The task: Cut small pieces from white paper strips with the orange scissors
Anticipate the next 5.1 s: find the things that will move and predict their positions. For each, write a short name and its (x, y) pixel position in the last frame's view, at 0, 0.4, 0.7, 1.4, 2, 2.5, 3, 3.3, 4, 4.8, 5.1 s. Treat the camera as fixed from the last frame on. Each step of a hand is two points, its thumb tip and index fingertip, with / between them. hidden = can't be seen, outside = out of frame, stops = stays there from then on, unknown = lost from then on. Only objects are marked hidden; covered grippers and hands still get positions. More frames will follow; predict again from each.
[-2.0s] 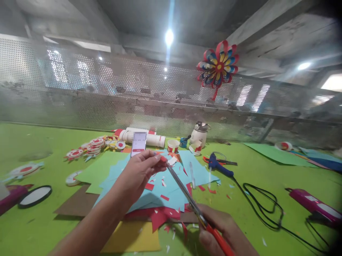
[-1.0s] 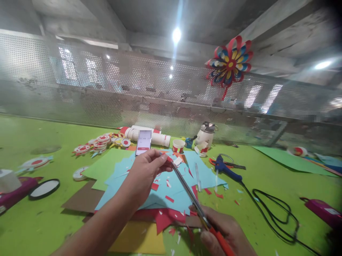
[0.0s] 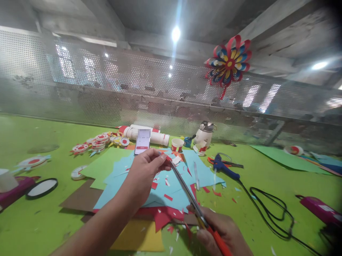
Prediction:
orange-handled scissors: (201, 218) (199, 218) (199, 219) (200, 220) (201, 220) (201, 221) (203, 223) (202, 222) (210, 229) stops
small white and red paper strip: (168, 159) (168, 158) (168, 159) (168, 159) (169, 160) (169, 160) (170, 161) (170, 161) (171, 165) stops
left hand: (170, 155)/(167, 161) (169, 155)/(166, 161) (170, 156)/(166, 160) (170, 156)/(166, 162) (170, 157)/(167, 162) (170, 157)/(167, 163) (171, 158)/(168, 163) (171, 157)/(168, 163) (175, 163)/(169, 166) stops
right hand: (197, 230)/(189, 229) (197, 233)/(185, 227) (196, 234)/(190, 233) (199, 234)/(189, 229) (199, 236)/(192, 235) (199, 239)/(192, 237) (200, 238)/(193, 238) (200, 237)/(195, 239) (213, 245)/(191, 229) (212, 243)/(192, 231) (214, 243)/(194, 231)

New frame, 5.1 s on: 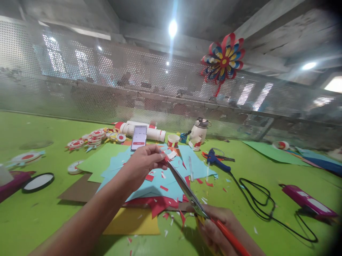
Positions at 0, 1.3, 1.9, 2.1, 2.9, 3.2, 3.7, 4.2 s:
orange-handled scissors: (200, 210) (199, 210) (199, 210) (199, 210) (205, 198) (207, 193) (195, 160) (196, 160)
small white and red paper strip: (166, 158) (167, 159) (167, 159) (166, 159) (166, 159) (169, 158) (179, 168) (179, 169)
left hand: (169, 156)/(165, 158) (169, 156)/(164, 158) (169, 157)/(163, 159) (170, 157)/(163, 159) (168, 154)/(162, 156) (171, 154)/(166, 158) (180, 165)/(177, 172) (181, 166)/(179, 171)

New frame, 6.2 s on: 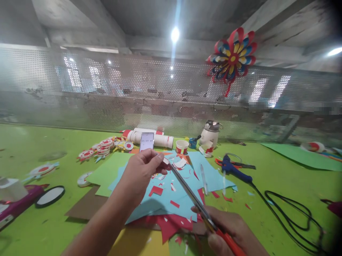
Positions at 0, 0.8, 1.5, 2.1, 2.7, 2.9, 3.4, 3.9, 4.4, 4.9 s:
orange-handled scissors: (208, 221) (214, 228) (215, 228) (215, 228) (214, 230) (215, 231) (215, 227) stops
small white and red paper strip: (166, 161) (166, 167) (166, 169) (166, 170) (165, 171) (165, 171) (165, 167) (169, 164) stops
left hand: (167, 154)/(164, 163) (169, 159)/(165, 168) (170, 162)/(165, 169) (169, 162)/(165, 170) (169, 163)/(165, 171) (168, 163)/(166, 171) (169, 160)/(164, 167) (170, 157)/(168, 165) stops
right hand: (209, 238)/(203, 240) (217, 248)/(198, 240) (219, 251)/(207, 250) (219, 247)/(195, 234) (220, 251)/(194, 234) (219, 252)/(194, 232) (224, 247)/(200, 235) (217, 246)/(204, 239) (215, 245)/(197, 233) (213, 246)/(196, 228)

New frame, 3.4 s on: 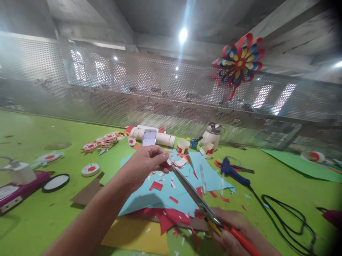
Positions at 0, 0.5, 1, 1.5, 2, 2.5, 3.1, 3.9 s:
right hand: (221, 236)/(198, 227) (214, 236)/(201, 230) (212, 234)/(195, 224) (210, 235)/(195, 220) (210, 234)/(198, 224) (214, 239)/(198, 229) (214, 243)/(195, 232) (216, 242)/(197, 235)

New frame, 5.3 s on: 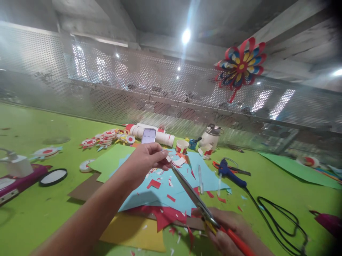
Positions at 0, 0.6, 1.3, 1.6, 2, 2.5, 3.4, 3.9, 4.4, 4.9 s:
right hand: (216, 236)/(192, 221) (210, 234)/(196, 224) (207, 234)/(194, 223) (207, 233)/(193, 216) (208, 234)/(193, 216) (208, 230)/(195, 220) (207, 229)/(193, 216) (206, 230)/(193, 214) (204, 231)/(193, 217) (205, 230)/(193, 210)

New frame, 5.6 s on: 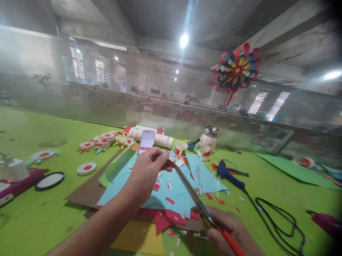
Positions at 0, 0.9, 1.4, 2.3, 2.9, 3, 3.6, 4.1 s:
orange-handled scissors: (207, 217) (207, 217) (207, 218) (210, 209) (207, 201) (209, 198) (219, 190) (215, 191)
small white and red paper strip: (171, 159) (172, 159) (172, 159) (173, 158) (180, 171) (183, 174) (173, 186) hidden
left hand: (173, 153)/(170, 162) (172, 154)/(171, 161) (172, 154)/(170, 162) (173, 152)/(172, 161) (183, 165)/(179, 174) (187, 169)/(183, 177) (177, 181)/(173, 182) (170, 182)/(170, 187)
right hand: (207, 231)/(192, 217) (205, 233)/(192, 218) (205, 233)/(192, 218) (206, 218)/(196, 208) (205, 212)/(197, 203) (206, 211)/(198, 201) (214, 200)/(210, 200) (212, 203)/(205, 193)

